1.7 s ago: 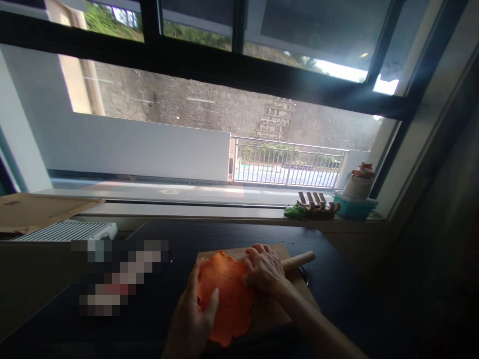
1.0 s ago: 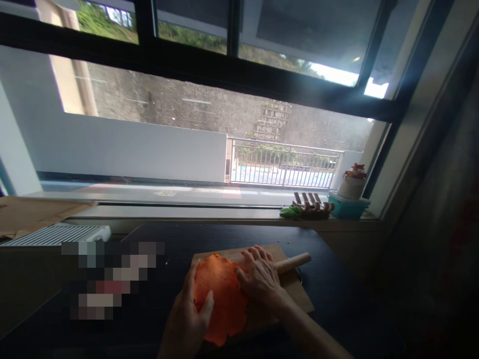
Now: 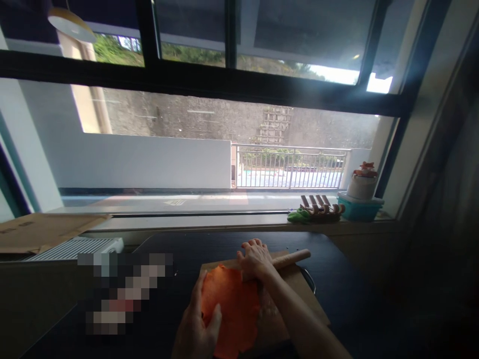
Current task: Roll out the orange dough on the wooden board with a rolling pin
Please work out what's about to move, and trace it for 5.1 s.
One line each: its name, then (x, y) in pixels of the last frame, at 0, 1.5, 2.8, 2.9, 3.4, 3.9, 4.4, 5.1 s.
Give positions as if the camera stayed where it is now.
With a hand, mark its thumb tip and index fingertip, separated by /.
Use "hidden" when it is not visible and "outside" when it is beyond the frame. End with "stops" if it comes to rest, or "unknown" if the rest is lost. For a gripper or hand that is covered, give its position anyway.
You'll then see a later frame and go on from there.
flat orange dough: (231, 310) hidden (230, 301) stops
right hand: (238, 252)/(241, 250) (246, 253)/(250, 266) (239, 251)/(241, 248) (237, 249)/(240, 246) (238, 251)/(241, 250) (249, 265)/(247, 255) (249, 247)/(248, 254) (244, 258)/(243, 259)

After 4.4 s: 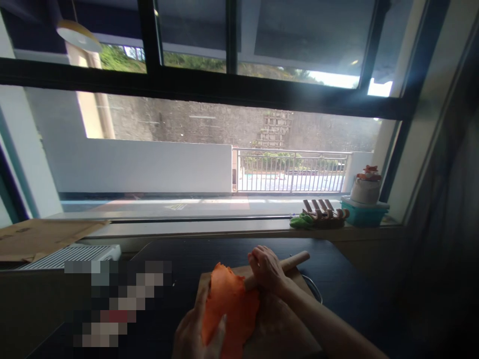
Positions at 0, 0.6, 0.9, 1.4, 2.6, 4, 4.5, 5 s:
wooden rolling pin: (278, 270) (281, 280) (272, 272) (274, 271) (275, 274) (273, 269) (279, 277) (283, 273)
left hand: (214, 314)/(208, 285) (211, 311)/(198, 284) (211, 310)/(199, 283) (213, 313)/(204, 283) (213, 313)/(205, 282) unknown
right hand: (250, 255)/(249, 262) (245, 267)/(244, 268) (235, 259)/(238, 253) (235, 260)/(237, 253) (237, 265)/(239, 263) (254, 253)/(256, 266) (251, 261)/(254, 276) (255, 254)/(256, 266)

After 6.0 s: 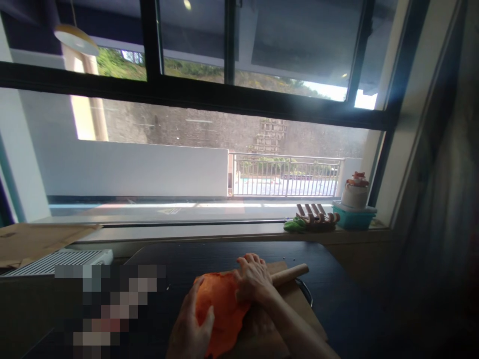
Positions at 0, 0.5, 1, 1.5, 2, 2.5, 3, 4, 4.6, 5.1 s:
left hand: (207, 303)/(202, 280) (207, 303)/(203, 279) (206, 304)/(202, 280) (204, 304)/(201, 282) (206, 304)/(202, 280) (205, 299)/(195, 277) (211, 305)/(207, 280) (205, 303)/(193, 279) (206, 302)/(198, 280) (206, 302)/(199, 279)
right hand: (235, 272)/(237, 265) (240, 283)/(241, 272) (236, 276)/(238, 266) (233, 262)/(235, 257) (235, 267)/(236, 263) (238, 281)/(238, 271) (237, 277)/(237, 268) (251, 269)/(250, 277) (237, 280)/(237, 267) (230, 265)/(233, 255)

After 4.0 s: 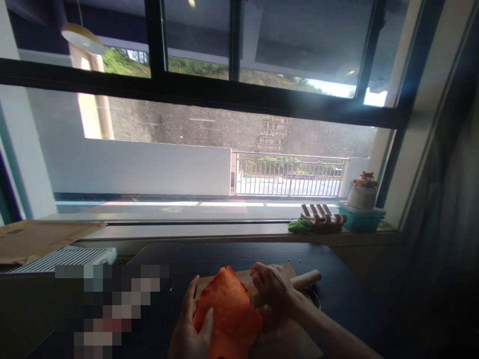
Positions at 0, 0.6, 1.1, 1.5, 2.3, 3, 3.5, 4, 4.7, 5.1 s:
flat orange dough: (228, 315) (227, 315) (226, 314) (226, 314) (226, 316) (229, 313) (227, 302) (222, 309) stops
wooden rolling pin: (287, 288) (282, 289) (275, 279) (280, 286) (275, 279) (274, 277) (283, 280) (282, 281) (280, 280) (286, 292)
left hand: (209, 305)/(196, 279) (210, 304)/(201, 281) (210, 305)/(203, 280) (210, 305)/(203, 280) (212, 303)/(200, 279) (220, 319)/(196, 284) (211, 301)/(198, 275) stops
right hand: (256, 271)/(255, 279) (241, 282)/(241, 268) (234, 265)/(237, 256) (239, 276)/(240, 268) (235, 262)/(238, 261) (236, 253)/(239, 258) (255, 263)/(255, 270) (251, 263)/(251, 265) (248, 264)/(246, 261) (256, 283)/(250, 275)

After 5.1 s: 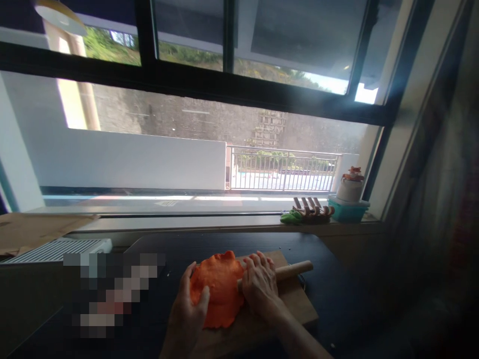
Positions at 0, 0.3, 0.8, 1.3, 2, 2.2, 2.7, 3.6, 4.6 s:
wooden rolling pin: (275, 275) (268, 262) (271, 269) (273, 271) (273, 272) (272, 268) (274, 272) (278, 267) (280, 271)
left hand: (204, 283)/(193, 264) (201, 283)/(193, 265) (202, 282)/(194, 264) (203, 283)/(194, 265) (204, 284)/(194, 266) (204, 284)/(194, 266) (206, 283)/(190, 265) (207, 277)/(193, 256) (211, 265)/(204, 243)
right hand: (248, 269)/(243, 262) (240, 250)/(239, 248) (243, 258)/(240, 260) (242, 262)/(238, 262) (241, 267)/(238, 265) (239, 259)/(237, 258) (240, 266)/(237, 265) (254, 249)/(253, 258) (256, 253)/(254, 264)

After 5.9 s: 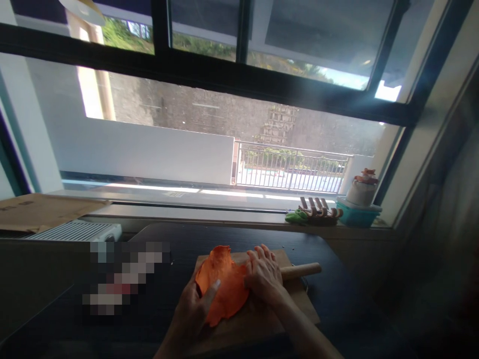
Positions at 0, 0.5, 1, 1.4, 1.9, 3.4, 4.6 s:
wooden rolling pin: (283, 274) (283, 275) (280, 271) (276, 262) (279, 271) (275, 261) (285, 277)
left hand: (221, 278)/(216, 270) (217, 278)/(215, 261) (215, 276)/(212, 261) (215, 278)/(208, 258) (215, 277)/(211, 261) (218, 285)/(211, 267) (211, 280)/(199, 258)
right hand: (249, 261)/(247, 254) (248, 263)/(246, 255) (243, 256)/(244, 251) (239, 243)/(242, 243) (241, 256)/(242, 254) (244, 241)/(244, 245) (251, 260)/(248, 254)

